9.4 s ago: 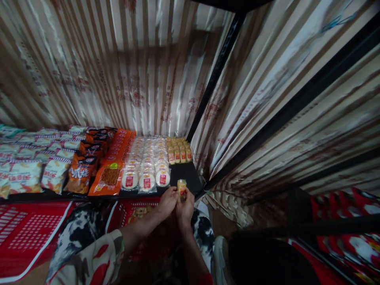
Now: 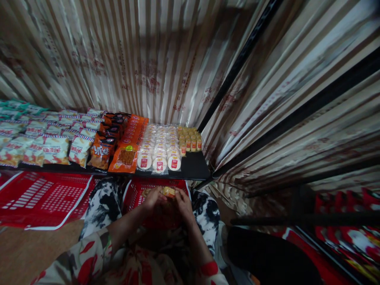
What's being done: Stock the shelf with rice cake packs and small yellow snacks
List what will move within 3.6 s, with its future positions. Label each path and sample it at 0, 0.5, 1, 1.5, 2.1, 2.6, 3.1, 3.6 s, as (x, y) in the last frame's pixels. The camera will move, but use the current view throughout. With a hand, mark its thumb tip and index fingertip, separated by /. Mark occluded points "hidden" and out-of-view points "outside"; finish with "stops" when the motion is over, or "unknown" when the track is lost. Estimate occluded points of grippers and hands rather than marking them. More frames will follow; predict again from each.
small yellow snack pack: (169, 192) (176, 189) (184, 186) (188, 176) (194, 171) (196, 160) (194, 151) (192, 149)
left hand: (161, 187)/(165, 191) (173, 182)/(171, 188) (183, 183)/(181, 183) (187, 177)/(187, 178) (193, 171)/(193, 171) (194, 161)/(195, 160) (193, 154)/(192, 154) (193, 155)/(194, 154)
right hand: (176, 191)/(173, 189) (182, 188)/(178, 192) (188, 186)/(182, 189) (193, 181)/(191, 178) (193, 179)/(196, 171) (196, 166)/(197, 161) (194, 157)/(195, 152) (191, 154)/(193, 149)

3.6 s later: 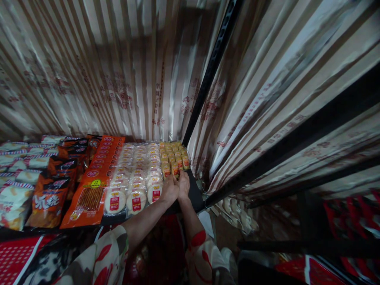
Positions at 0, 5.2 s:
left hand: (176, 180)/(178, 178) (147, 232)/(147, 233)

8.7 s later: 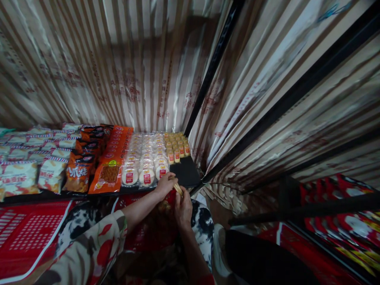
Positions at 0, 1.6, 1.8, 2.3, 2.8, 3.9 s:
small yellow snack pack: (178, 188) (187, 170) (186, 169) (187, 160) (186, 155) (184, 154)
left hand: (177, 179)/(177, 176) (184, 167)/(185, 166) (185, 165)/(184, 164) (181, 163)/(182, 159) stops
right hand: (179, 193)/(179, 187) (185, 175)/(189, 170) (185, 174)/(189, 169) (186, 166)/(189, 161) (185, 160)/(188, 156) (184, 160)/(185, 155)

